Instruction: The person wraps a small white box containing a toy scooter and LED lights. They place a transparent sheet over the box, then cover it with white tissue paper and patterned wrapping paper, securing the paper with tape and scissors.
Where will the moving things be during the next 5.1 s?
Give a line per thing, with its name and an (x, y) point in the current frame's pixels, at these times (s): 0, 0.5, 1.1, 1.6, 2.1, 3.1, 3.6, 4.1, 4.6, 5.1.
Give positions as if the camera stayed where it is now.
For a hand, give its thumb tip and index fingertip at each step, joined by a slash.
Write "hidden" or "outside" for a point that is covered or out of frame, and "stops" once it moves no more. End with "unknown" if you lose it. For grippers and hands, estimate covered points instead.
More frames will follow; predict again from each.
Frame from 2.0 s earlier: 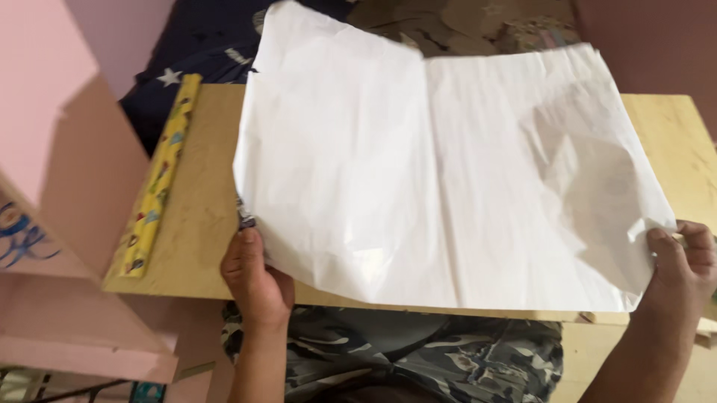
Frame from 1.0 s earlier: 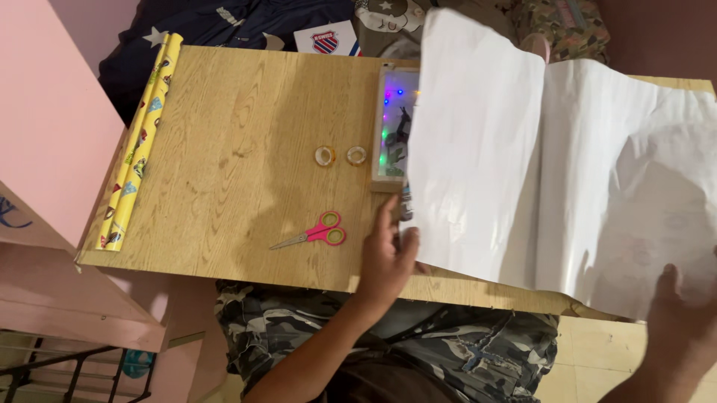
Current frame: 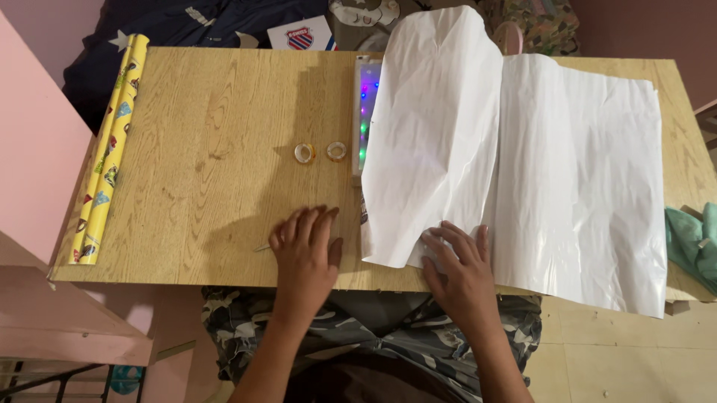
wrapping paper sheet with white back: (510, 168) (487, 160) stops
pink scissors: (267, 246) (238, 239) (284, 228) stops
small tape roll: (304, 153) (304, 153) (313, 163) (300, 152) (270, 151) (169, 257) (162, 253) (153, 224) (173, 214) (174, 210)
left hand: (340, 239)/(333, 211) (312, 230)/(312, 210) (324, 174)/(324, 146) (320, 160)/(310, 141) (292, 163)/(281, 141) (203, 249)/(183, 249) (185, 257)/(187, 245) (170, 233)/(163, 220) (188, 217)/(176, 201) (189, 213)/(178, 198)
right hand: (427, 259)/(425, 237) (445, 252)/(441, 243) (340, 244)/(328, 234) (329, 265)/(316, 256) (320, 264)/(308, 256) (235, 226)/(235, 226) (214, 219)/(212, 217) (206, 204)/(202, 200) (207, 188)/(195, 186) (213, 189)/(195, 185)

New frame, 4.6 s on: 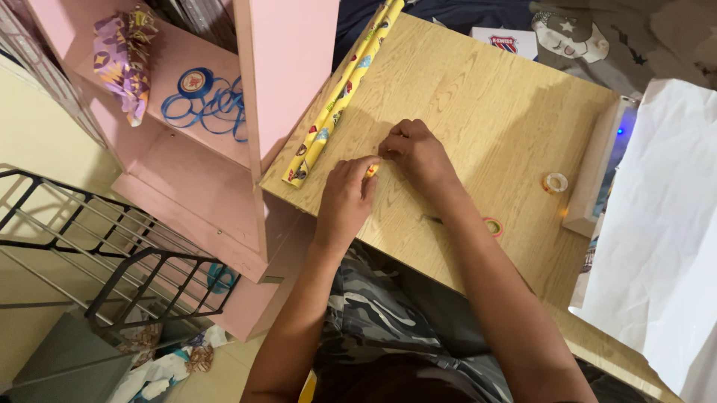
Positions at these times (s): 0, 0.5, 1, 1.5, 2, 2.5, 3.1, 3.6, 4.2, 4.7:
small tape roll: (555, 182) (555, 182) (555, 182) (555, 182) (557, 185) (533, 201) (414, 211) (395, 216) (379, 208) (377, 188)
left hand: (376, 178)/(377, 160) (374, 173)/(374, 156) (375, 173)/(374, 154) (455, 187)/(464, 173) (530, 199)/(546, 185) (510, 205)/(526, 197) (393, 225)/(407, 211) (374, 228)/(391, 211) (376, 216)/(370, 205) (379, 195)/(377, 179)
right hand: (391, 156)/(385, 150) (396, 159)/(384, 150) (403, 164)/(390, 153) (498, 220)/(497, 204) (525, 249)/(534, 227) (525, 239)/(544, 217) (445, 221)/(437, 198) (421, 214)/(413, 203) (405, 194)/(412, 182) (399, 160)/(412, 149)

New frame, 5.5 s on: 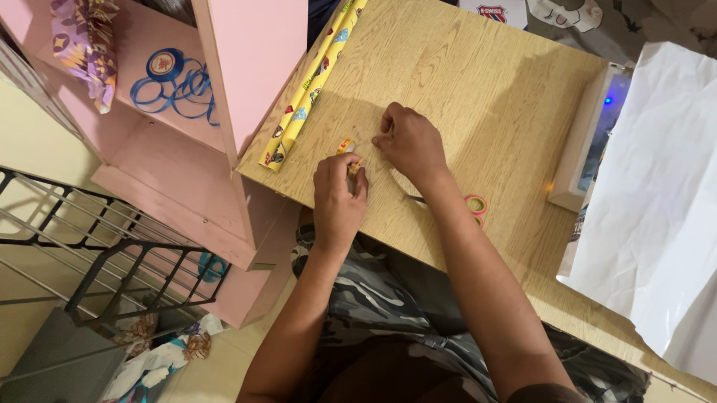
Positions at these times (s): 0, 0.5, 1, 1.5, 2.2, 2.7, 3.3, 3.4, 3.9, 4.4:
white box with toy scooter and LED lights: (589, 137) (589, 137) (589, 137) (580, 130) (522, 153) (505, 148) (532, 131) (549, 130) (715, 203) outside
left hand: (363, 170)/(354, 156) (388, 192)/(384, 174) (530, 206)/(530, 196) (557, 179)/(537, 162) (451, 153)/(449, 148) (442, 158)/(432, 138) (455, 155)/(451, 135) (470, 161)/(463, 137) (623, 222)/(617, 188) (675, 234)/(656, 196)
right hand: (377, 138)/(389, 127) (436, 201)/(440, 198) (606, 315)/(607, 305) (514, 326)/(508, 306) (514, 284)/(529, 255) (490, 233)/(521, 204) (505, 220)/(539, 193) (525, 225)/(558, 196) (685, 292)/outside outside

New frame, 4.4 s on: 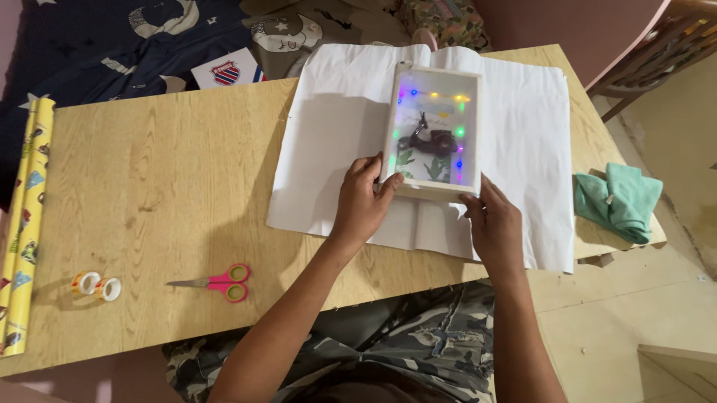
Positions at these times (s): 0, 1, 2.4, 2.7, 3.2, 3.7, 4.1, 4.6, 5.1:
wrapping paper sheet with white back: (428, 157) (428, 157) (428, 157) (428, 157) (428, 157) (428, 157) (428, 157) (364, 154) (366, 171)
white box with toy scooter and LED lights: (432, 131) (381, 153) (360, 150) (359, 149) (360, 147) (358, 146) (357, 157) stops
left hand: (402, 175)/(383, 153) (361, 234)/(339, 192) (336, 228)/(319, 194) (336, 228)/(320, 195) (336, 226)/(320, 194) (336, 223)/(320, 191) (338, 234)/(320, 195) (360, 281)/(357, 255) (354, 291)/(357, 269)
right hand: (466, 195)/(471, 166) (431, 211)/(434, 179) (409, 217)/(410, 184) (412, 216)/(409, 186) (411, 215)/(409, 185) (407, 212)/(411, 181) (413, 216)/(425, 172) (397, 275)/(393, 249) (398, 286)/(390, 262)

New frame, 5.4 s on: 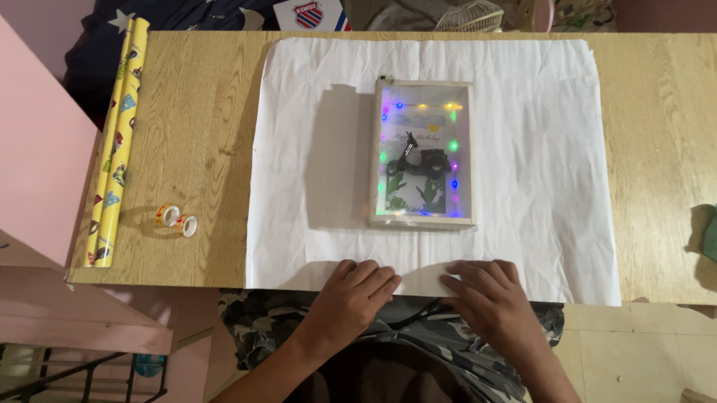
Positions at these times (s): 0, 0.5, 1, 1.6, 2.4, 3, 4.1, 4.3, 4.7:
wrapping paper sheet with white back: (431, 166) (431, 167) (432, 168) (431, 165) (441, 169) (447, 164) (436, 167) (438, 162) (443, 166)
pink scissors: hidden hidden hidden hidden (293, 258) (239, 183) (232, 190) stops
left hand: (389, 296)/(396, 278) (380, 278)/(389, 266) (302, 259)/(328, 246) (199, 261)/(214, 232) (283, 251)/(285, 237) (244, 188)/(238, 181) (273, 231)/(240, 219) (284, 231)/(247, 213) (277, 232)/(271, 216)
right hand: (449, 301)/(443, 275) (463, 282)/(462, 270) (457, 285)/(462, 277) (457, 287)/(461, 278) (467, 278)/(468, 272) (465, 280)/(466, 274) (456, 240)/(472, 201) (446, 239)/(472, 188) (448, 229)/(485, 184)

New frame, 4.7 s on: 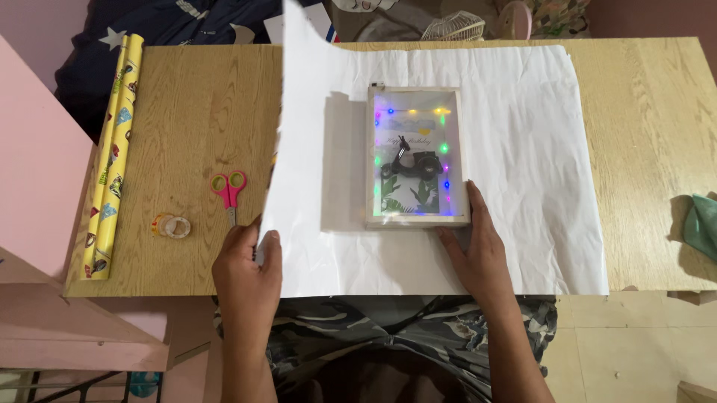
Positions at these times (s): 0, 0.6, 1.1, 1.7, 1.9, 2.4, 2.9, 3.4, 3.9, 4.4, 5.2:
wrapping paper sheet with white back: (431, 168) (463, 171) (463, 171) (426, 168) (423, 169) (423, 169) (423, 169) (425, 169) (432, 178) (428, 185) (425, 188)
white box with toy scooter and LED lights: (417, 157) (417, 157) (417, 157) (417, 157) (417, 157) (417, 157) (417, 157) (417, 157) (384, 159) (322, 171) (311, 171)
left hand: (274, 237)/(267, 222) (363, 233)/(367, 185) (358, 239)/(364, 195) (259, 238)/(258, 198) (262, 235)/(259, 198) (340, 231)/(341, 201) (362, 228)/(347, 190) (275, 210)/(249, 185) (260, 193)/(254, 188) (262, 194)/(266, 201) (282, 198)/(275, 191)
right hand: (440, 228)/(472, 183) (435, 227)/(469, 182) (434, 227)/(469, 183) (435, 227)/(466, 184) (436, 227)/(467, 184) (436, 226)/(468, 185) (437, 226)/(468, 184) (436, 225)/(467, 184) (422, 227)/(441, 187) (369, 238)/(385, 198) (367, 242)/(378, 198)

